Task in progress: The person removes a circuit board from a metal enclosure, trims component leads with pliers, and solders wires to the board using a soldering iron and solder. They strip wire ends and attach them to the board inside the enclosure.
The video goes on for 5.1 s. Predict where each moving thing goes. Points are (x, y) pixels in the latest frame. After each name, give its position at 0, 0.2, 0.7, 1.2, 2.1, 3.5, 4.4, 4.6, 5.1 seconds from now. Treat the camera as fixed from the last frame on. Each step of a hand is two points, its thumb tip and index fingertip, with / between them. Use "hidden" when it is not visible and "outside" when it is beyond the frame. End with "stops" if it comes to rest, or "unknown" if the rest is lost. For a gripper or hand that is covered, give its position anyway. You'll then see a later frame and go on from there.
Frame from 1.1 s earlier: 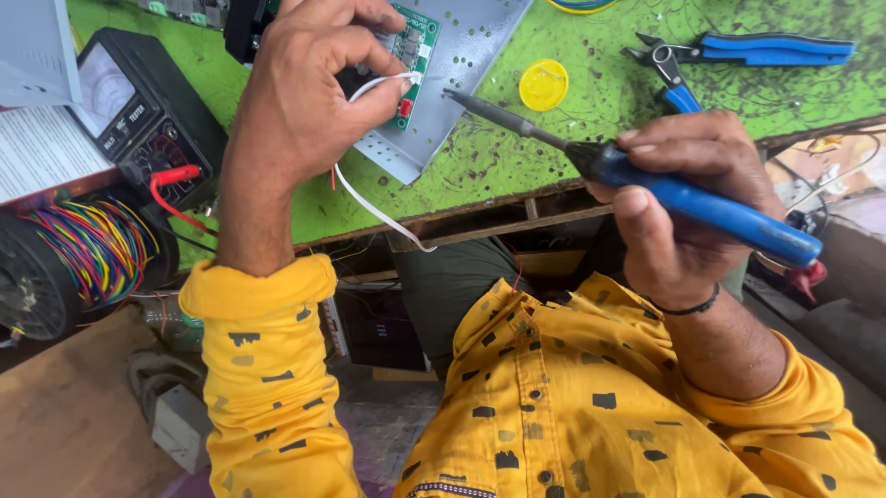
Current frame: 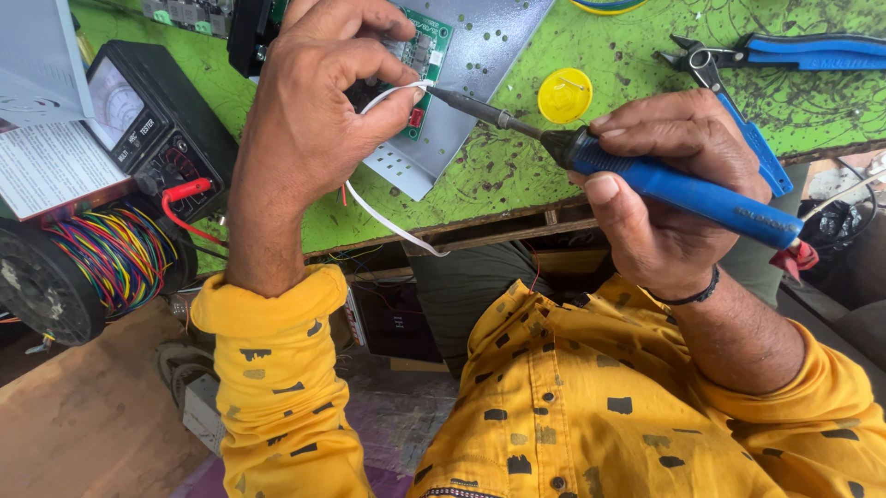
blue-handled soldering iron: (612, 163) (614, 164) (621, 162) (674, 180) (733, 220) (779, 250) (779, 254) (783, 261) (827, 270)
green circuit board: (413, 62) (413, 64) (412, 63) (414, 64) (349, 100) (387, 39) (398, 67) (400, 62) (457, 84)
white flat wire: (354, 194) (355, 194) (354, 194) (355, 194) (365, 199) (335, 156) (365, 192) (363, 184) (394, 198)
left hand: (405, 98)/(404, 83) (406, 97)/(405, 80) (403, 99)/(403, 84) (406, 99)/(403, 82) (270, 88)/(270, 75) (324, 46)/(313, 42) (381, 78)/(381, 55) (399, 83)/(391, 51) (460, 92)/(444, 89)
right hand: (595, 169)/(617, 136) (595, 169)/(617, 135) (611, 167)/(633, 132) (671, 198)/(690, 155) (774, 268)/(775, 224) (822, 305)/(818, 236) (818, 290)/(819, 238) (817, 300)/(822, 244) (844, 308)/(878, 255)

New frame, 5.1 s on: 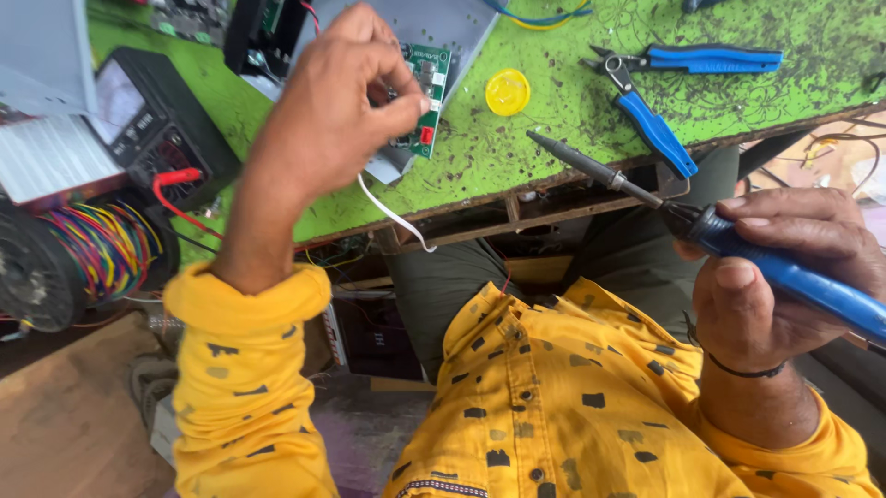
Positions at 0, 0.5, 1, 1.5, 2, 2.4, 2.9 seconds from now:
green circuit board: (419, 91) (425, 94) (425, 93) (433, 120) (399, 103) (392, 102) (388, 103)
white flat wire: (365, 190) (370, 184) (371, 183) (387, 206) (372, 189) (367, 188) (364, 185)
left hand: (422, 98)/(409, 96) (423, 104)/(410, 92) (415, 96)/(404, 84) (417, 129)/(397, 126) (380, 109)/(370, 107) (370, 110)/(362, 112) (368, 108)/(359, 114)
right hand: (733, 262)/(763, 223) (743, 252)/(775, 218) (730, 254)/(753, 226) (736, 252)/(764, 224) (717, 248)/(739, 217) stops

